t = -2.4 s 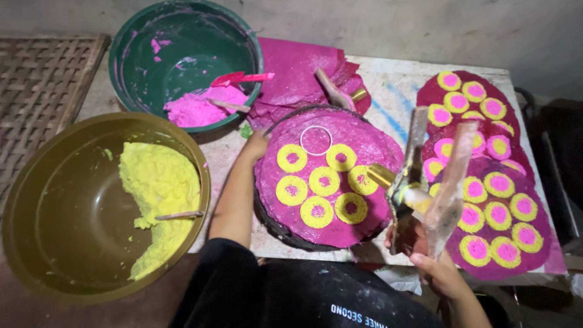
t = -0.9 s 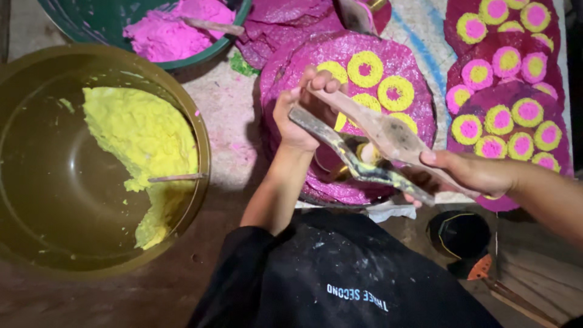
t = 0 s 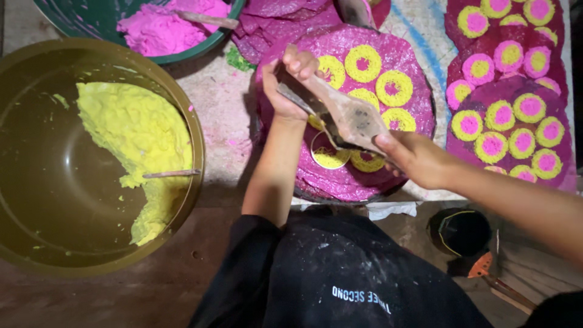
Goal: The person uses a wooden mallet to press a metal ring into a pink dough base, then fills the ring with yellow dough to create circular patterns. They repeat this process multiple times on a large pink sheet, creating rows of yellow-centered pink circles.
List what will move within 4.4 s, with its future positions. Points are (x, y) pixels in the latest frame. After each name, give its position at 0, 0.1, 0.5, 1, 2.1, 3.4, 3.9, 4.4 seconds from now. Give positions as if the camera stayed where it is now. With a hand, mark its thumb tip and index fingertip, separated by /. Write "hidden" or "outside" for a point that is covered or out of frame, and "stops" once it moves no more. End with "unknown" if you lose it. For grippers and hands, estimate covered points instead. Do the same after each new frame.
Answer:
wooden dough press with brass nozzle and yellow dough: (344, 123) (340, 124) (360, 131) (456, 113) outside stops
wooden dough press with brass nozzle and pink dough: (357, 11) (357, 11) (357, 11) (357, 11) outside outside outside (21, 170)
thin white ring: (331, 150) (331, 150) (331, 150) (333, 150) (229, 192) hidden (231, 202) (231, 202)
left hand: (274, 63)/(287, 65) (267, 60)/(279, 64) (287, 85)/(301, 80) (330, 174)/(347, 116) (247, 207)/(219, 170) outside/(195, 324) outside/(116, 310) (92, 190)/(98, 174)
right hand: (381, 136)/(387, 157) (374, 141)/(375, 160) (398, 140)/(409, 170) (510, 159)/(439, 150) (336, 9)/outside outside/(207, 311) outside/(204, 305) (113, 15)/outside

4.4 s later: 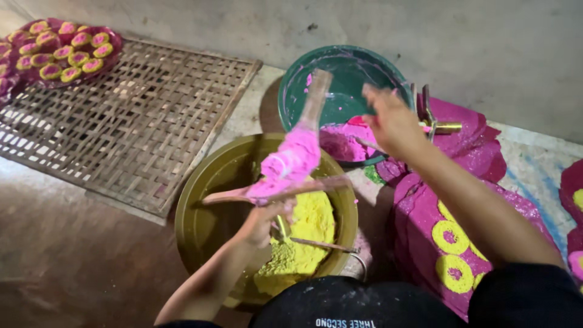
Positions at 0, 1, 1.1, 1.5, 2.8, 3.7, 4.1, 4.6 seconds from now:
wooden dough press with brass nozzle and pink dough: (284, 178) (283, 192) (280, 191) (282, 169) (257, 179) (283, 187) (265, 174) (267, 170)
wooden stick coated in pink dough: (369, 144) (361, 142) (355, 144) (331, 174) (299, 198) (299, 188) (314, 165) (319, 178)
left hand: (288, 209)/(293, 201) (278, 226)/(282, 214) (280, 224)/(284, 214) (295, 197)/(295, 189) (271, 197)/(267, 182) (297, 201)/(291, 187) (272, 183)/(268, 168) (268, 173)/(259, 154)
right hand: (366, 122)/(369, 98) (413, 163)/(386, 142) (411, 163)/(382, 144) (351, 193)/(343, 171) (352, 236)/(325, 207) (326, 212)/(329, 235) (354, 207)/(344, 187) (339, 210)/(330, 194)

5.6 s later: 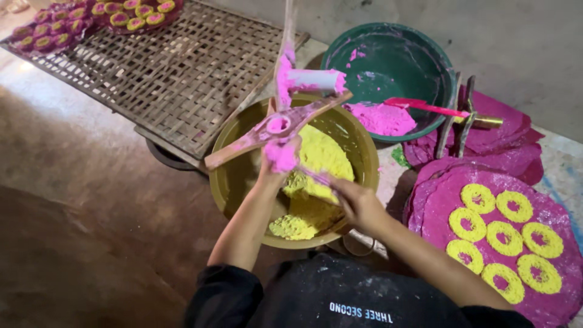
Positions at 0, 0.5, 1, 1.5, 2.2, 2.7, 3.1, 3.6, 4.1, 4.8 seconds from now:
wooden dough press with brass nozzle and pink dough: (282, 114) (298, 137) (289, 146) (294, 146) (324, 137) (293, 137) (303, 170) (317, 175) (289, 155) (395, 198)
wooden stick coated in pink dough: (314, 175) (354, 156) (350, 164) (352, 132) (351, 137) (382, 149) (387, 155) (357, 128) (319, 168) (387, 109)
left hand: (301, 141)/(290, 111) (309, 146)/(287, 108) (290, 170)/(293, 157) (294, 189)/(302, 165) (327, 180)/(328, 173) (290, 172)/(292, 160) (298, 193)/(305, 166) (316, 193)/(328, 163) (286, 163)/(289, 138) (370, 234)/(383, 217)
right hand: (346, 184)/(337, 167) (396, 165)/(380, 166) (401, 185)/(386, 168) (378, 162)/(371, 141) (370, 164)/(367, 147) (403, 164)/(386, 160) (428, 165)/(414, 158) (403, 134)/(390, 130) (348, 171)/(338, 152) (485, 153)/(426, 131)

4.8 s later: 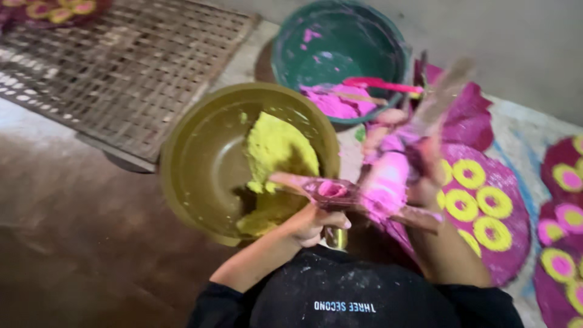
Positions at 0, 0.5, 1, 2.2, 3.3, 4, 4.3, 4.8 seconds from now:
wooden dough press with brass nozzle and pink dough: (369, 187) (422, 227) (495, 210) (476, 193) (484, 156) (482, 164) (506, 182) (491, 186)
left hand: (349, 223)/(359, 204) (424, 249)/(439, 219) (483, 235)/(502, 204) (430, 123)/(441, 130) (443, 95)/(454, 99) (441, 101)/(451, 106) (459, 123)/(467, 128) (455, 121)/(463, 129)
right hand: (451, 137)/(393, 118) (479, 257)/(484, 240) (548, 260)/(488, 250) (517, 223)/(480, 244) (511, 181)/(496, 213) (515, 184)/(492, 215) (532, 208)/(525, 237) (525, 210)/(516, 232)

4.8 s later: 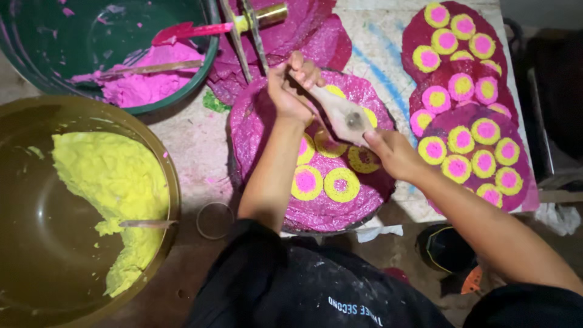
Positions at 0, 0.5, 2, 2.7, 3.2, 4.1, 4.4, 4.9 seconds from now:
wooden dough press with brass nozzle and pink dough: (343, 120) (361, 155) (385, 109) (363, 94) (339, 75) (372, 47) (379, 33) (239, 123)
left hand: (284, 64)/(295, 69) (304, 106)/(312, 110) (329, 48)/(342, 57) (312, 39)/(323, 48) (283, 21)/(294, 30) (323, 68)/(320, 64) (302, 80)/(300, 38) (106, 276)/(75, 261)
right hand: (377, 133)/(379, 149) (392, 168)/(398, 192) (412, 123)/(412, 152) (393, 106)/(396, 120) (370, 84)/(374, 99) (396, 70)/(390, 90) (400, 76)/(394, 97) (271, 162)/(262, 172)

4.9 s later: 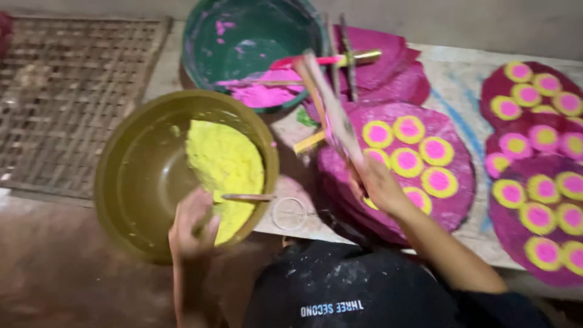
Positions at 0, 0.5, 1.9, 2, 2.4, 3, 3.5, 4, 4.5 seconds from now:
wooden dough press with brass nozzle and pink dough: (335, 128) (297, 178) (297, 172) stops
round pink sheet with yellow dough rings: (404, 163) (404, 163) (408, 162) (418, 165) (510, 114) (498, 103) stops
round black tray stacked with pink sheets: (395, 173) (395, 173) (395, 173) (395, 173) (395, 173) (403, 179) (393, 165) (404, 155) (409, 165)
left hand: (217, 213)/(205, 192) (261, 239)/(263, 228) (347, 166)/(341, 168) (365, 161)/(358, 161) (462, 92)/(453, 88) (382, 151)/(371, 143) (364, 213)/(367, 204) (366, 201)/(373, 190) (293, 244)/(294, 232)
right hand: (356, 162)/(344, 172) (306, 191)/(295, 204) (460, 122)/(462, 116) (473, 119)/(474, 114) outside (529, 138)/(522, 135) (457, 184)/(451, 176) (463, 179)/(460, 168) (330, 216)/(320, 207)

